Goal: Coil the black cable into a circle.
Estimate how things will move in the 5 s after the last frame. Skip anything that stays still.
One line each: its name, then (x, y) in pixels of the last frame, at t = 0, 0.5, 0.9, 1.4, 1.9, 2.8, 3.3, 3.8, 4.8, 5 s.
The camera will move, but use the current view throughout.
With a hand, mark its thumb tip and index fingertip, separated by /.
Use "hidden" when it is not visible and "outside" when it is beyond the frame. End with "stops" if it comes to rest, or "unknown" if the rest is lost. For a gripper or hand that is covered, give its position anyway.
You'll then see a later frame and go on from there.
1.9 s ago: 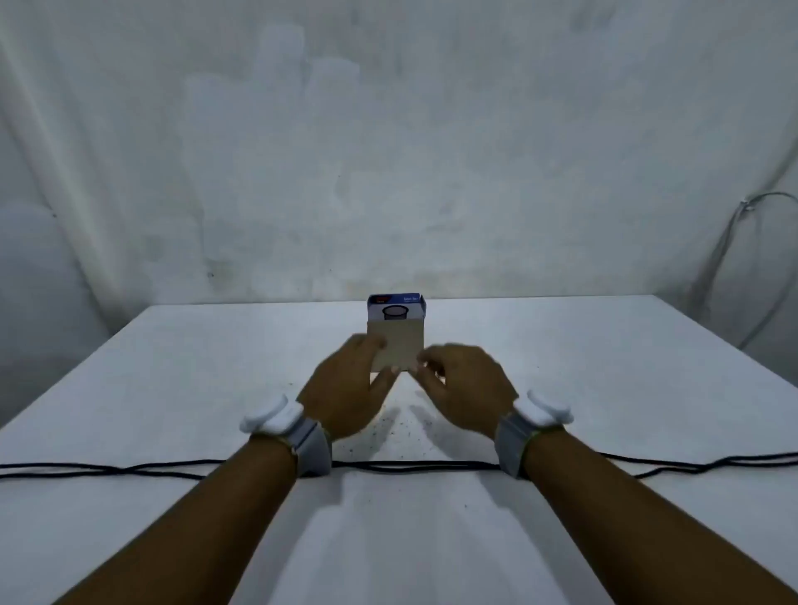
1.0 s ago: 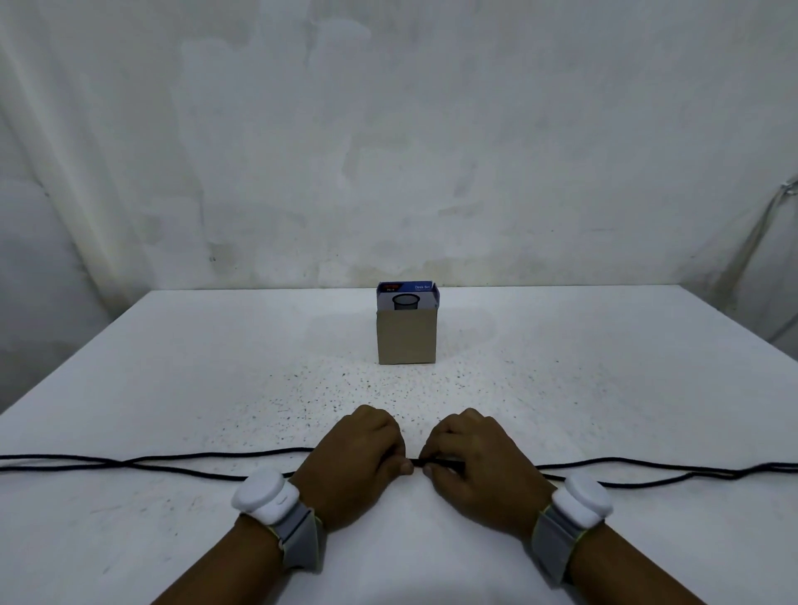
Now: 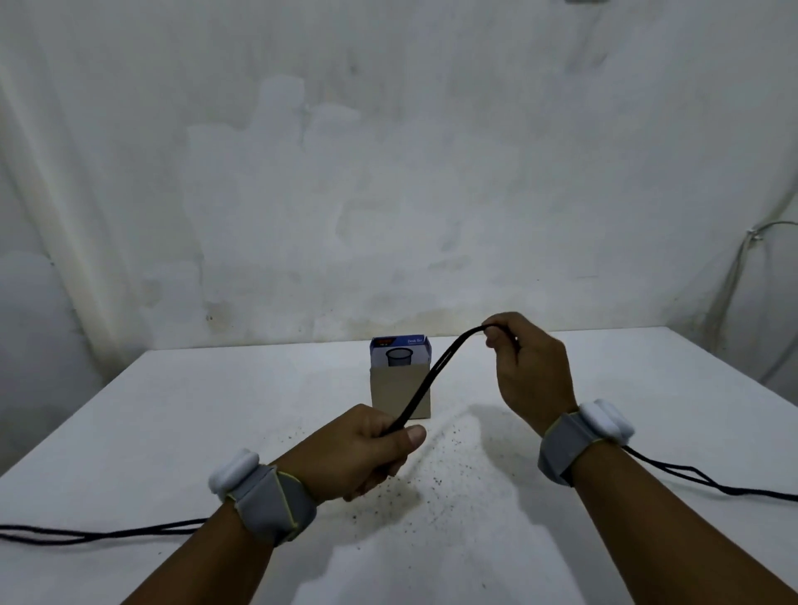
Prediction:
black cable: (436, 369) (392, 405) (403, 406) (412, 440) (412, 416) (387, 388) (392, 416) (401, 400) (375, 385) (373, 380)
left hand: (422, 423)/(391, 470) (414, 364)/(438, 389) (426, 386)/(442, 392) (428, 406)/(434, 432) (426, 404)/(421, 453) (408, 376)/(422, 368) (412, 403)/(417, 431) (418, 384)/(420, 435) (381, 357)/(404, 362) (394, 374)/(409, 365)
right hand: (493, 331)/(484, 331) (415, 426)/(413, 427) (388, 464)/(387, 472) (432, 460)/(416, 458) (474, 367)/(473, 366) (394, 448)/(392, 451) (443, 433)/(431, 442) (446, 370)/(440, 355) (401, 470)/(391, 451) (392, 486)/(375, 457)

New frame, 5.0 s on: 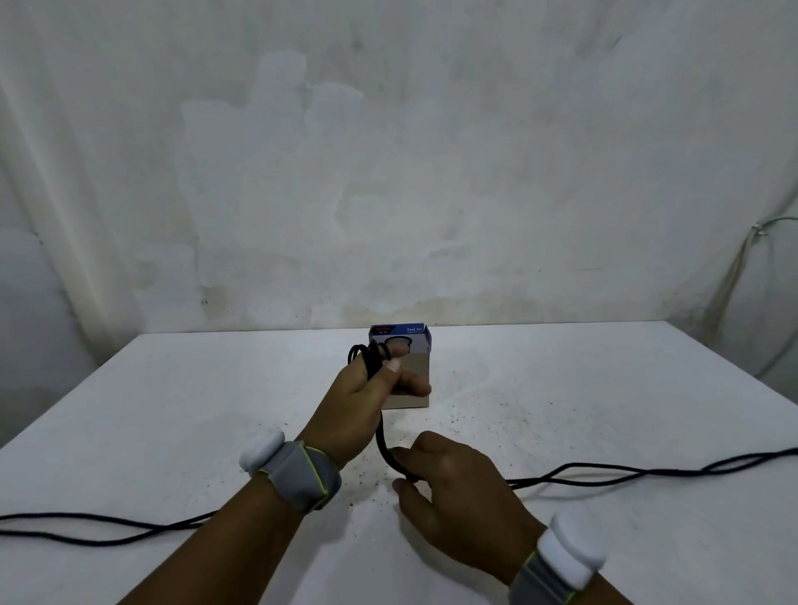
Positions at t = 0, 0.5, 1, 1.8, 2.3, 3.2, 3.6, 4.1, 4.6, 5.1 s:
black cable: (373, 368) (404, 400) (406, 393) (380, 379) (400, 404) (420, 416) stops
left hand: (394, 362)/(410, 353) (419, 365)/(448, 397) (409, 364)/(416, 406) (380, 341)/(408, 350) (417, 373)/(429, 414) (423, 384)/(418, 423) (421, 389)/(411, 418) (421, 367)/(425, 392) (419, 364)/(425, 374) (399, 364)/(419, 376)
right hand: (391, 475)/(373, 445) (428, 376)/(418, 362) (464, 365)/(443, 341) (401, 470)/(388, 426) (414, 427)/(404, 417) (448, 367)/(424, 376) (434, 381)/(409, 389) (440, 378)/(420, 395) (420, 389)/(402, 409) (414, 403)/(393, 394)

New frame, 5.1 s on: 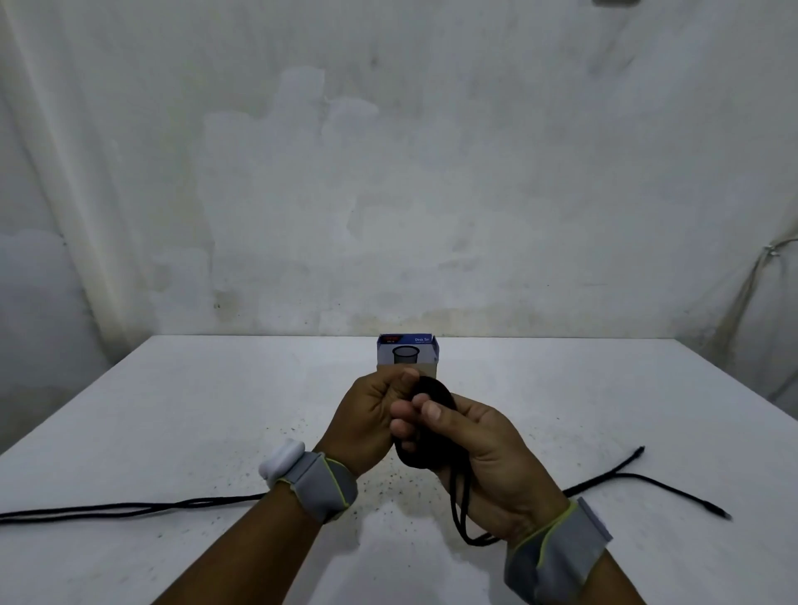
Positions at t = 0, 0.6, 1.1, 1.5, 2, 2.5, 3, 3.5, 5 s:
black cable: (429, 427) (445, 434) (474, 398) (496, 388) (437, 437) (431, 411) (466, 383) (489, 378) (478, 387)
left hand: (408, 374)/(428, 387) (425, 383)/(438, 411) (434, 422)/(443, 439) (446, 461)/(438, 461) (429, 420)/(424, 413) (404, 361)/(414, 375) (409, 405)/(418, 416) (447, 465)/(443, 461) (421, 437)/(425, 435)
right hand: (423, 413)/(402, 403) (439, 403)/(413, 411) (492, 354)/(468, 359) (468, 380)/(456, 388) (432, 402)/(424, 458) (463, 361)/(446, 429) (501, 330)/(468, 350) (459, 365)/(443, 373) (530, 331)/(484, 369)

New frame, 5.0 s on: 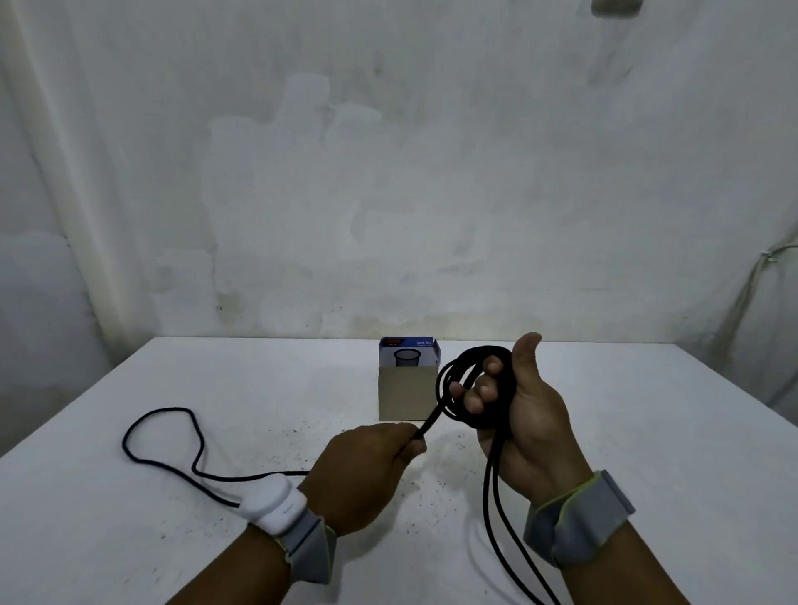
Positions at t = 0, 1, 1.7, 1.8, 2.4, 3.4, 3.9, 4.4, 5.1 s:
black cable: (480, 390) (427, 442) (476, 392) (489, 385) (468, 395) (421, 445) (423, 432) (420, 424) (400, 402)
left hand: (424, 440)/(427, 438) (416, 385)/(414, 392) (408, 402)/(416, 406) (414, 418)/(425, 411) (441, 458)/(436, 455) (403, 359)/(415, 379) (396, 350)/(462, 389) (429, 378)/(443, 387) (389, 356)/(411, 369)
right hand: (532, 335)/(487, 373) (439, 394)/(432, 458) (540, 340)/(497, 379) (548, 338)/(505, 362) (438, 411)/(436, 411) (431, 403)/(439, 451) (447, 388)/(454, 434) (425, 378)/(410, 387) (428, 365)/(401, 351)

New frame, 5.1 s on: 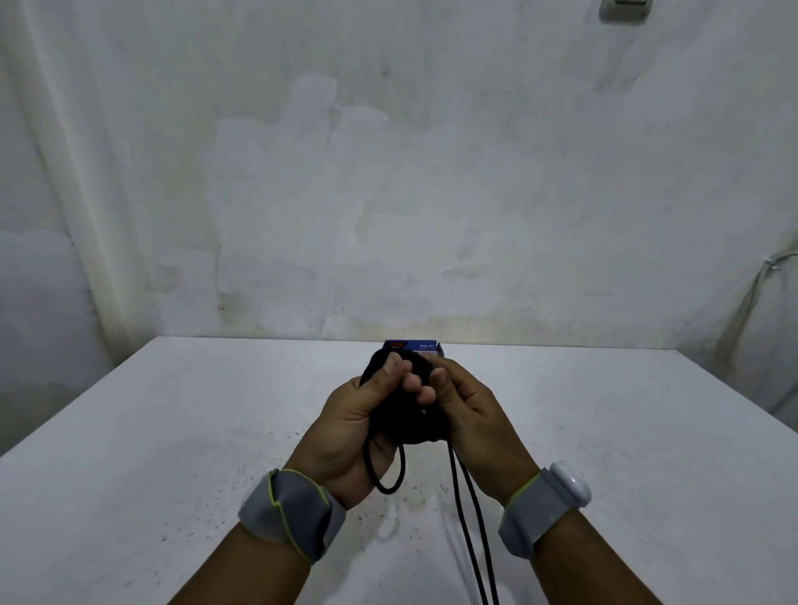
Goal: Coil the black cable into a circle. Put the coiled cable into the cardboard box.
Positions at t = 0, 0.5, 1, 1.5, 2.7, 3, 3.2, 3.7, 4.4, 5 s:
black cable: (407, 405) (355, 345) (367, 377) (405, 420) (371, 354) (388, 373) (410, 405) (423, 458) (443, 396) (433, 346)
left hand: (397, 360)/(419, 373) (367, 319)/(382, 327) (384, 372)/(396, 373) (409, 382)/(406, 413) (401, 366)/(395, 354) (400, 366)/(420, 362) (406, 360)/(439, 406) (415, 355)/(441, 434) (437, 387)/(426, 345) (438, 380)/(414, 313)
right hand: (435, 369)/(408, 355) (380, 436)/(367, 423) (398, 399)/(388, 401) (434, 357)/(423, 350) (380, 446)/(360, 423) (395, 432)/(388, 416) (412, 415)/(407, 397) (416, 405)/(405, 404) (462, 345)/(454, 360) (450, 336)/(443, 340)

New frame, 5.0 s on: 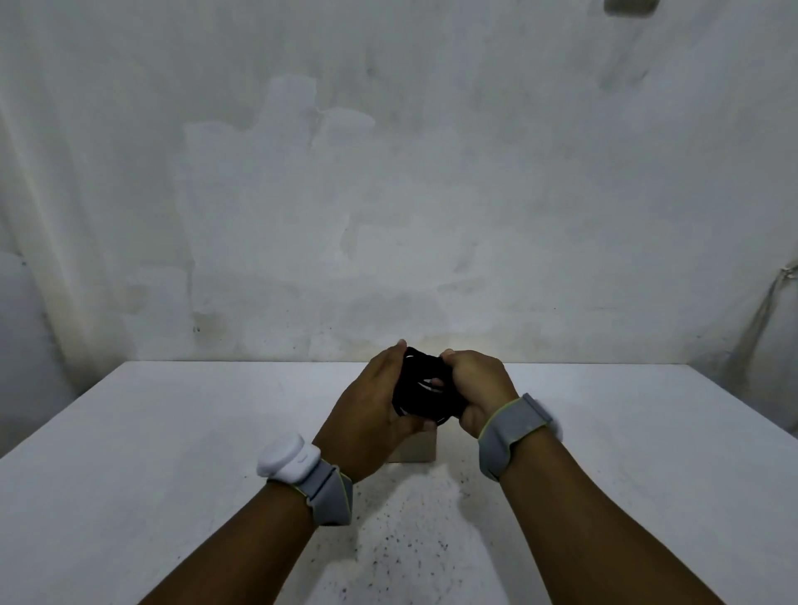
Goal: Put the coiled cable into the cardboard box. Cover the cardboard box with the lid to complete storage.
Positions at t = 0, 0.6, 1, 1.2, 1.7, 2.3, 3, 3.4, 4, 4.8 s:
black cable: (426, 387) (407, 371) (401, 377) (401, 374) (397, 375) (405, 391) (405, 391) (405, 391) (405, 391) hidden
small cardboard box with hinged lid: (410, 430) (410, 430) (410, 430) (410, 430) (410, 430) (410, 430) (403, 405) (404, 399) (407, 406) (406, 408)
left hand: (434, 418)/(406, 341) (417, 382)/(392, 352) (412, 385)/(389, 375) (409, 381)/(388, 378) (411, 388)/(403, 368) (402, 389)/(393, 366) (371, 361)/(377, 363) (374, 336)/(396, 345) (369, 349)/(385, 358) (370, 380)/(381, 365)
right hand: (446, 362)/(439, 368) (424, 325)/(425, 357) (420, 315)/(420, 371) (417, 311)/(416, 372) (409, 332)/(421, 374) (417, 335)/(417, 369) (430, 361)/(420, 359) (438, 330)/(421, 362) (446, 346)/(425, 356) (445, 376)/(427, 371)

